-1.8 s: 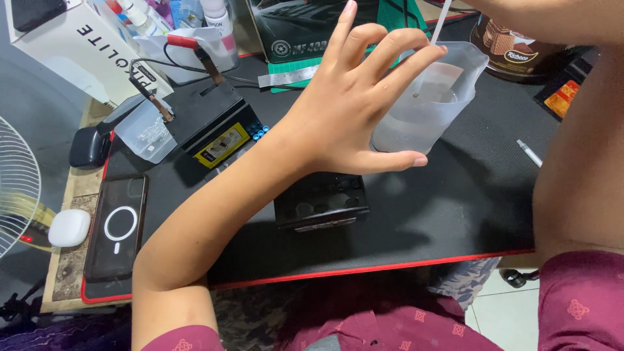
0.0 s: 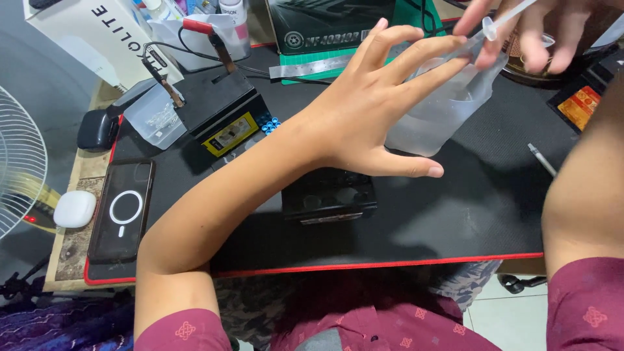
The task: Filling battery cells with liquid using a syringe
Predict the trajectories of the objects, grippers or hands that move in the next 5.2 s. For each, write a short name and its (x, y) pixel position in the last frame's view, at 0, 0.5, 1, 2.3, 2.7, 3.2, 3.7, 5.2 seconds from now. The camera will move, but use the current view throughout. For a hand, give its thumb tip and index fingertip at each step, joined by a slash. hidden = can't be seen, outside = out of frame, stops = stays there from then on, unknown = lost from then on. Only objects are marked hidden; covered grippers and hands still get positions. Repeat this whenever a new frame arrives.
clear syringe with long plunger: (478, 41) (465, 43) (485, 54) (546, 64) (546, 73) (553, 80) (528, 95) (518, 119)
translucent plastic container: (449, 105) (449, 105) (449, 105) (449, 105) (449, 105) (449, 105) (444, 94) (430, 108)
left hand: (444, 174)/(467, 62) (446, 168)/(462, 67) (453, 177)/(475, 66) (525, 218)/(491, 67) (526, 222)/(496, 71) (488, 182)/(524, 71) (411, 145)/(434, 103) (361, 123)/(378, 104)

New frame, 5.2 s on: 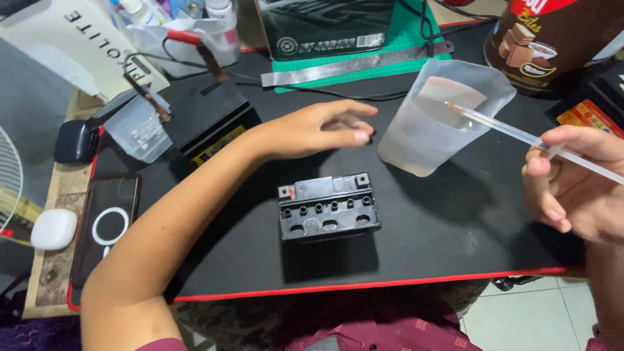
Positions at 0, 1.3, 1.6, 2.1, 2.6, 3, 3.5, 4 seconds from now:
clear syringe with long plunger: (527, 138) (394, 206) (381, 205) (334, 207) (306, 201) (299, 199) stops
left hand: (361, 139)/(378, 116) (277, 151)/(338, 181) (279, 155)/(337, 182) stops
right hand: (599, 165)/(545, 136) (455, 203)/(409, 208) (436, 182)/(397, 205) (358, 179)/(350, 198) (318, 170)/(334, 185) (300, 165)/(327, 185) (302, 168)/(329, 189) (302, 172)/(323, 196)

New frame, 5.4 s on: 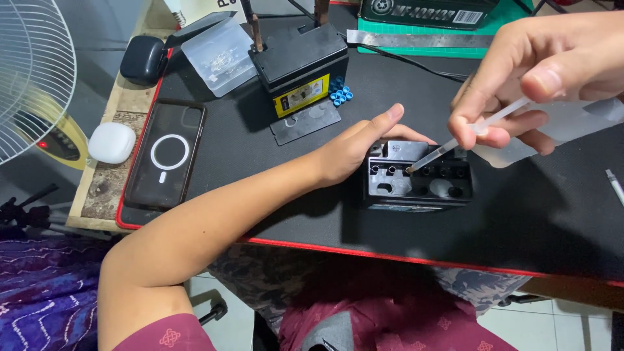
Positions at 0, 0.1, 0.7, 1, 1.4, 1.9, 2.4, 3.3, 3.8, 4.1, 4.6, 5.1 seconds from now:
clear syringe with long plunger: (458, 140) (459, 141) (451, 142) (450, 144) (449, 146) (447, 148) (445, 149) (434, 153) (432, 153) (423, 161) (427, 156) (434, 156)
right hand: (524, 93)/(462, 152) (520, 96)/(462, 152) (494, 102)/(457, 152) (489, 110)/(458, 153) (486, 117)/(458, 152) (487, 123)/(461, 152) (484, 130)/(461, 153) (455, 141)/(450, 157) (441, 143)/(452, 157) (434, 150)/(437, 170) (429, 148)/(421, 152) (434, 166)/(416, 145)

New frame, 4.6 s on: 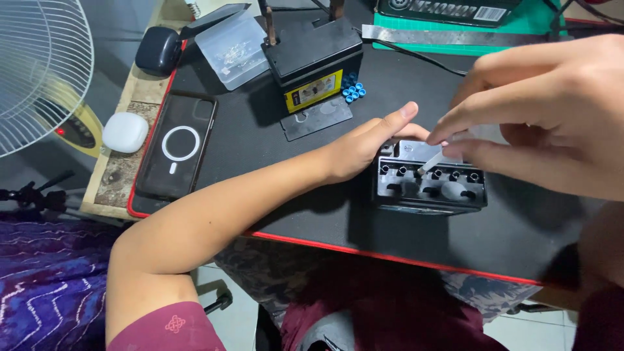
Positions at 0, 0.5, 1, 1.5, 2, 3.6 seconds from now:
clear syringe with long plunger: (441, 155) (448, 155) (448, 153) (447, 152) (447, 153) (508, 124)
right hand: (443, 146)/(435, 150) (447, 165)/(429, 143) (455, 168)/(432, 128) (459, 151)/(444, 149) (457, 150)/(443, 152) (571, 107)/(532, 91)

